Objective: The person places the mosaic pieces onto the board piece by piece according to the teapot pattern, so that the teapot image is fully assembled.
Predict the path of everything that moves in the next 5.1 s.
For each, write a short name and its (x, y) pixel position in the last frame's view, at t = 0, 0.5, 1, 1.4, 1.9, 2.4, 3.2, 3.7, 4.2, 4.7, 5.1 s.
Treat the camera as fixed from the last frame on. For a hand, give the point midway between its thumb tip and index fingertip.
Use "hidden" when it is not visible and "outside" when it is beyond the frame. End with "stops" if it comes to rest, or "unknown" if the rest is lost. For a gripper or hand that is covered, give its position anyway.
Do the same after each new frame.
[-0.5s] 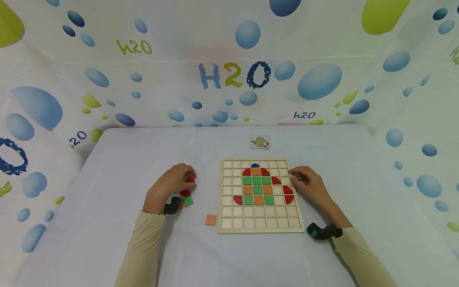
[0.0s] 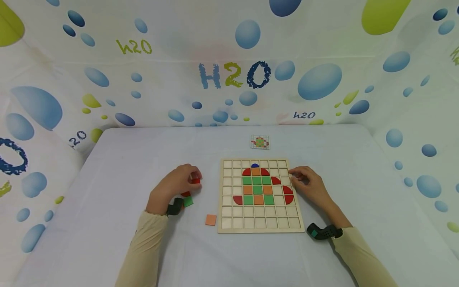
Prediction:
red quarter-circle mosaic piece: (196, 181) (206, 183) (215, 183) (224, 188) (230, 191) (232, 190) (236, 191) stops
left hand: (195, 184) (203, 186) (214, 187) (220, 191) (226, 194) (229, 192) (231, 193) (231, 193) (225, 188) (214, 182) (205, 179)

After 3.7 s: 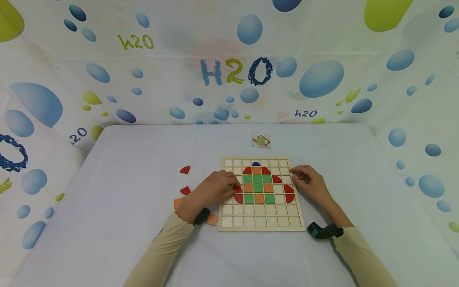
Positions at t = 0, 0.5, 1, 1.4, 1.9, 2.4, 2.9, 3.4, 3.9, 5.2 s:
red quarter-circle mosaic piece: (186, 170) (186, 170) (186, 170) (186, 170) (186, 170) (186, 170) (186, 171) (188, 171) (194, 172) (214, 182)
left hand: (231, 190) (226, 186) (215, 180) (206, 176) (195, 173) (187, 172) (183, 173) (185, 174) (190, 174) (211, 183)

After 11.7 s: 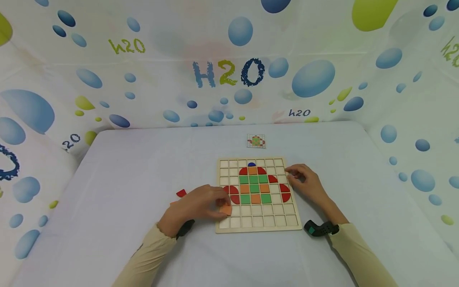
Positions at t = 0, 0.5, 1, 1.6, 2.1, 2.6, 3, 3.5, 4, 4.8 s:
orange square mosaic piece: (226, 210) (237, 211) (242, 210) (247, 210) stops
left hand: (222, 212) (231, 212) (236, 213) (240, 212) (232, 211) (221, 209) (212, 204) (197, 199) (185, 204) (180, 204)

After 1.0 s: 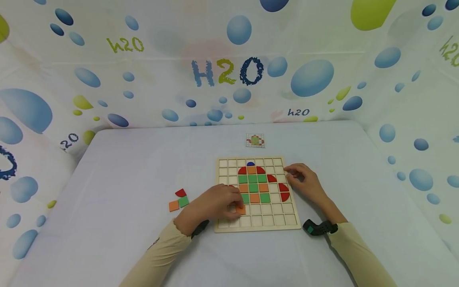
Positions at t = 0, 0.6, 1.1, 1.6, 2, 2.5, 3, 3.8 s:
left hand: (235, 212) (239, 212) (231, 210) (220, 209) (211, 203) (195, 198) (184, 203) (179, 204)

